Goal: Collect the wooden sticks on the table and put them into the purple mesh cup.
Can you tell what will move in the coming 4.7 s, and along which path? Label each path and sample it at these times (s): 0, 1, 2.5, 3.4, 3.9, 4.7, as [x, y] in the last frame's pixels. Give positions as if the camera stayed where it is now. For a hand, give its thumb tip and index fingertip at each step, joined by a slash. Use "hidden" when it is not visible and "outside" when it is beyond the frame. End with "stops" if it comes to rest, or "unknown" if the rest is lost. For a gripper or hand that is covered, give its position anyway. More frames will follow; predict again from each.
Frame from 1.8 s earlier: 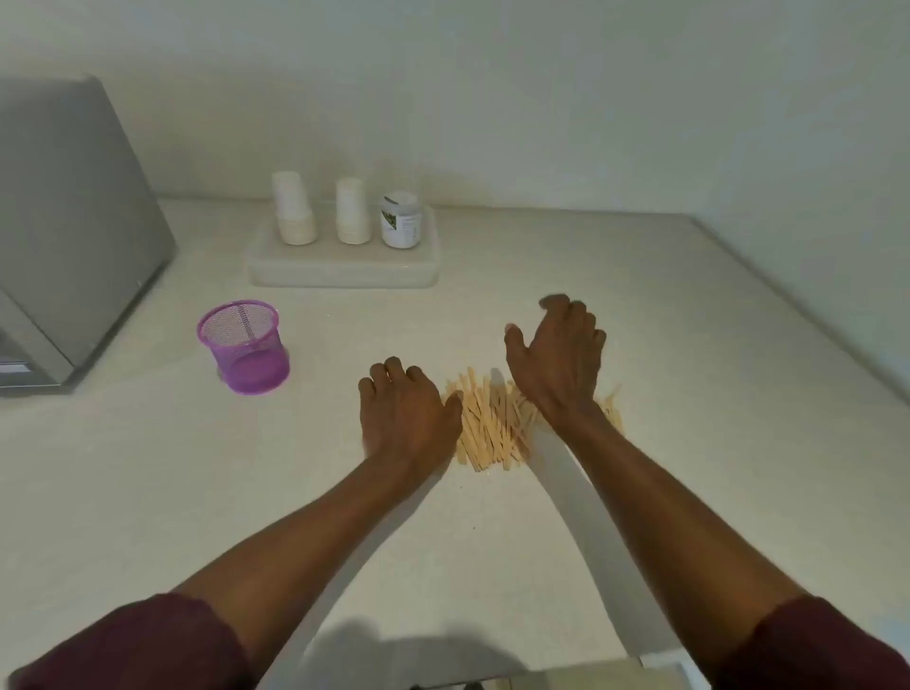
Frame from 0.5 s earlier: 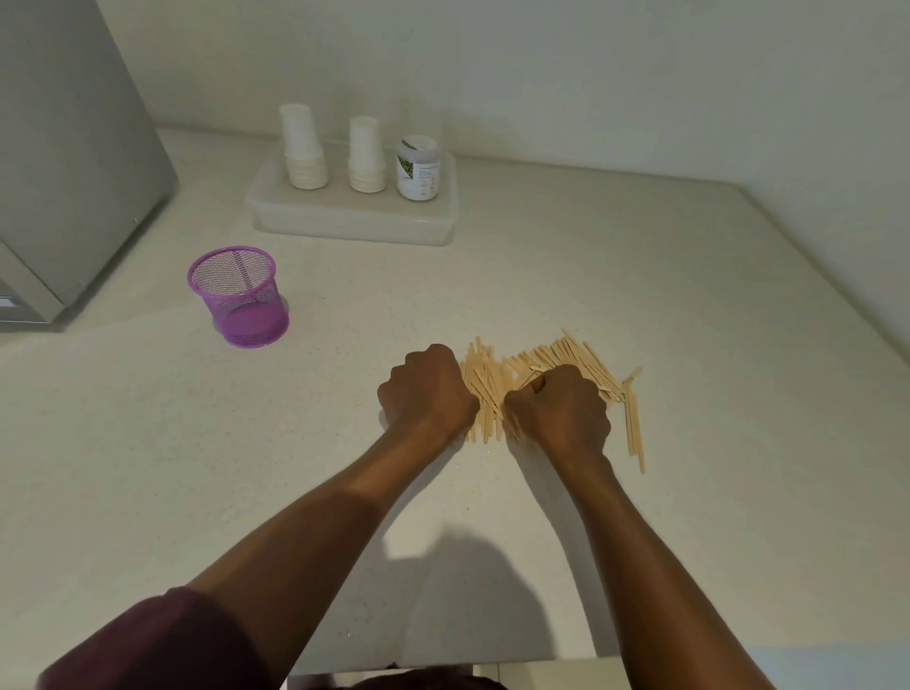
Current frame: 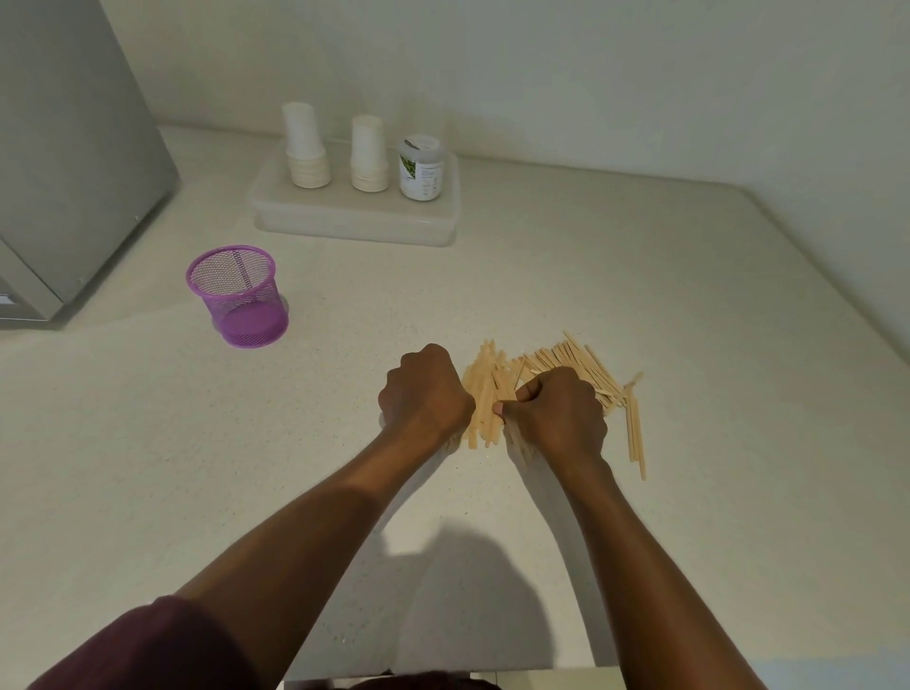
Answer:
bunch of wooden sticks: [479, 390] [334, 272] [218, 265] hidden hidden hidden
bunch of wooden sticks: [503, 396] [423, 327] [242, 218] hidden hidden hidden
bunch of wooden sticks: hidden hidden hidden [457, 405] [479, 389] [478, 375]
left hand: [460, 405]/[447, 393] [346, 272]/[330, 280] [214, 260]/[187, 261] [385, 316]/[369, 327] [498, 403]/[452, 381] [487, 395]/[451, 371]
right hand: [493, 402]/[519, 418] [406, 313]/[420, 320] [232, 203]/[249, 204] [452, 320]/[443, 326] [493, 377]/[528, 401] [508, 392]/[526, 390]

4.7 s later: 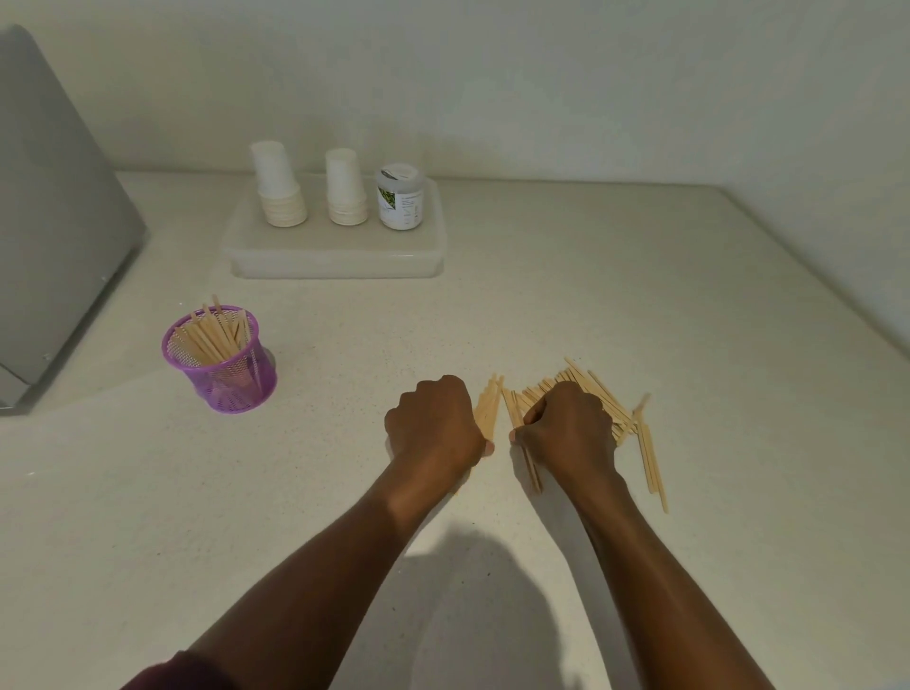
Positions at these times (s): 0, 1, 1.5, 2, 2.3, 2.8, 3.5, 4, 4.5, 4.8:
bunch of wooden sticks: [485, 420] [441, 393] [188, 263] [162, 279] [167, 308] hidden hidden hidden hidden hidden
bunch of wooden sticks: [523, 438] [525, 420] [354, 304] [209, 251] [224, 292] hidden hidden hidden hidden hidden
left hand: [495, 437]/[456, 418] [449, 391]/[434, 397] [209, 270]/[193, 277] [174, 283]/[159, 291] [181, 317]/[166, 329] [202, 325]/[184, 329] [395, 391]/[315, 392] [374, 391]/[378, 402] [405, 405]/[385, 391] [386, 406]/[385, 401]
right hand: [516, 430]/[535, 427] [520, 416]/[527, 427] [350, 304]/[352, 296] [213, 263]/[219, 250] [227, 298]/[234, 286] [297, 304]/[293, 308] [517, 392]/[548, 428] [505, 403]/[565, 419] [470, 424]/[520, 419] [499, 423]/[510, 428]

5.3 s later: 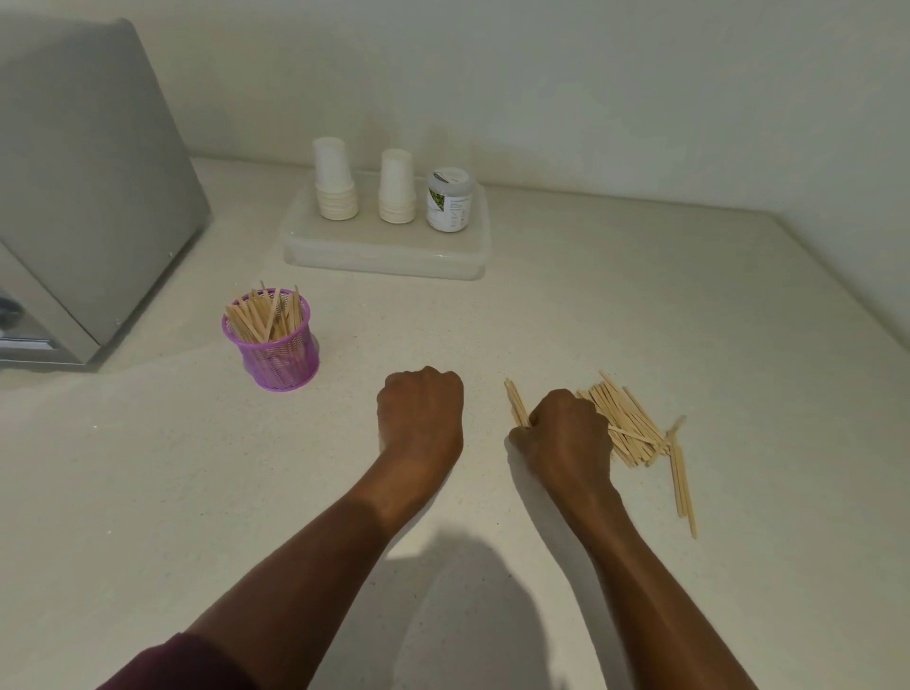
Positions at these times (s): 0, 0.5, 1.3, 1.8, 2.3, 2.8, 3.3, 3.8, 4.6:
bunch of wooden sticks: [520, 413] [494, 412] [274, 228] [276, 282] hidden hidden hidden hidden hidden
left hand: [412, 428]/[437, 426] [430, 391]/[417, 402] [220, 276]/[222, 278] [232, 298]/[208, 307] [335, 314]/[330, 342] [510, 432]/[420, 427] [499, 437]/[498, 434] [504, 437]/[514, 448] [486, 463]/[490, 463]
right hand: [526, 436]/[542, 447] [492, 405]/[491, 403] [278, 228]/[282, 216] [274, 286]/[282, 276] [396, 325]/[390, 318] [580, 415]/[597, 400] [578, 427]/[614, 415] [599, 417]/[605, 419] [579, 409]/[585, 425]

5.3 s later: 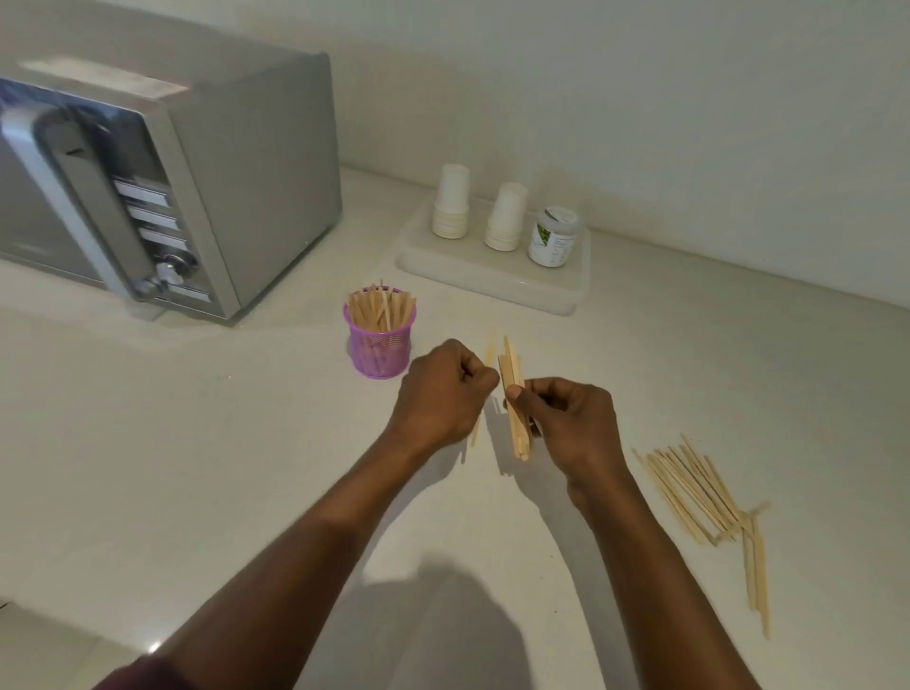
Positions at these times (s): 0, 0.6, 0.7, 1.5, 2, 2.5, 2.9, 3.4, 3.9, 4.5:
wooden stick: [482, 396] [380, 254] [369, 256] hidden hidden hidden hidden hidden hidden hidden
bunch of wooden sticks: [515, 398] [388, 249] [381, 251] [380, 306] hidden hidden hidden hidden hidden hidden
bunch of wooden sticks: [677, 498] [677, 498] [677, 498] [677, 498] [677, 498] [677, 498] [677, 498] [677, 498] [688, 503] [701, 510]
left hand: [486, 371]/[480, 379] [372, 236]/[371, 242] [361, 236]/[363, 239] [350, 294]/[343, 298] [355, 281]/[334, 290] [357, 262]/[334, 257] [360, 259]/[352, 267] [357, 276]/[353, 284] [593, 411]/[581, 402] [686, 501]/[680, 494]
right hand: [512, 388]/[512, 394] [386, 244]/[390, 251] [378, 243]/[384, 249] [407, 302]/[406, 298] [401, 327]/[420, 302] [447, 283]/[444, 277] [409, 266]/[399, 271] [449, 292]/[444, 273] [658, 444]/[662, 442] [705, 494]/[740, 488]

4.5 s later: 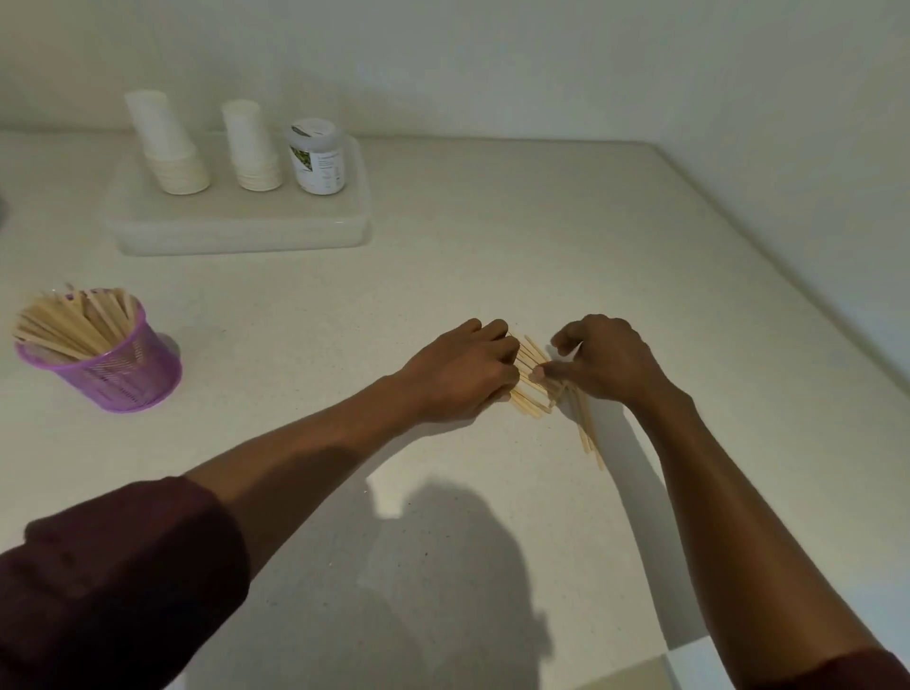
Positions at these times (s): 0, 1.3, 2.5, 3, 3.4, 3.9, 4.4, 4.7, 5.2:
bunch of wooden sticks: [523, 394] [486, 376] outside outside hidden hidden hidden hidden hidden
bunch of wooden sticks: [542, 367] [497, 351] [78, 233] [93, 279] hidden hidden hidden hidden hidden
wooden stick: hidden hidden [530, 380] [530, 380] [530, 380] [530, 380] [530, 380] [538, 382] [549, 384]
left hand: [515, 388]/[510, 383] [474, 381]/[469, 381] outside [54, 327]/[35, 341] [17, 313]/outside [15, 333]/[11, 324] [117, 307]/[100, 305] [364, 363]/[352, 365] [467, 379]/[455, 382]
right hand: [531, 372]/[557, 353] [507, 373]/[515, 369] [100, 260]/[97, 244] [107, 304]/[107, 290] [84, 275]/[84, 220] [55, 329]/[33, 285] [269, 287]/[261, 276] [474, 339]/[494, 358] [555, 355]/[602, 364]

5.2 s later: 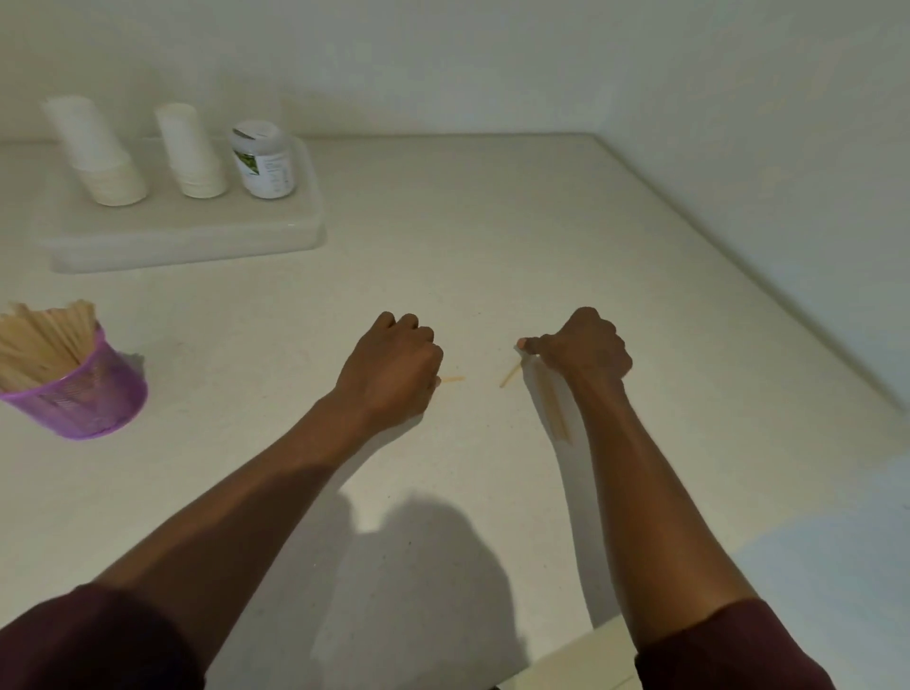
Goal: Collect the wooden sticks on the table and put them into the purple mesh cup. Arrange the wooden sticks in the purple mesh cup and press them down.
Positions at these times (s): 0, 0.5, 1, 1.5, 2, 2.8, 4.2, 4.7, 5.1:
wooden stick: [444, 380] [465, 387] [486, 394] [481, 385] [466, 389] [335, 350] hidden hidden hidden
wooden stick: [515, 367] [525, 360] [496, 384] [493, 389] [473, 391] [308, 355] hidden hidden hidden
bunch of wooden sticks: [552, 403] [552, 403] [552, 403] [552, 403] [550, 400] [419, 367] [33, 299] hidden hidden
left hand: [435, 371]/[424, 375] [438, 371]/[428, 382] [484, 370]/[484, 380] [492, 372]/[478, 351] [469, 379]/[470, 369] [327, 329]/[325, 317] [59, 374]/outside [136, 385]/[4, 346] [110, 367]/[56, 362]
right hand: [518, 340]/[563, 345] [519, 341]/[543, 341] [503, 361]/[502, 371] [557, 378]/[569, 390] [545, 393]/[559, 389] [433, 354]/[419, 351] [38, 297]/[35, 235] [17, 341]/outside outside

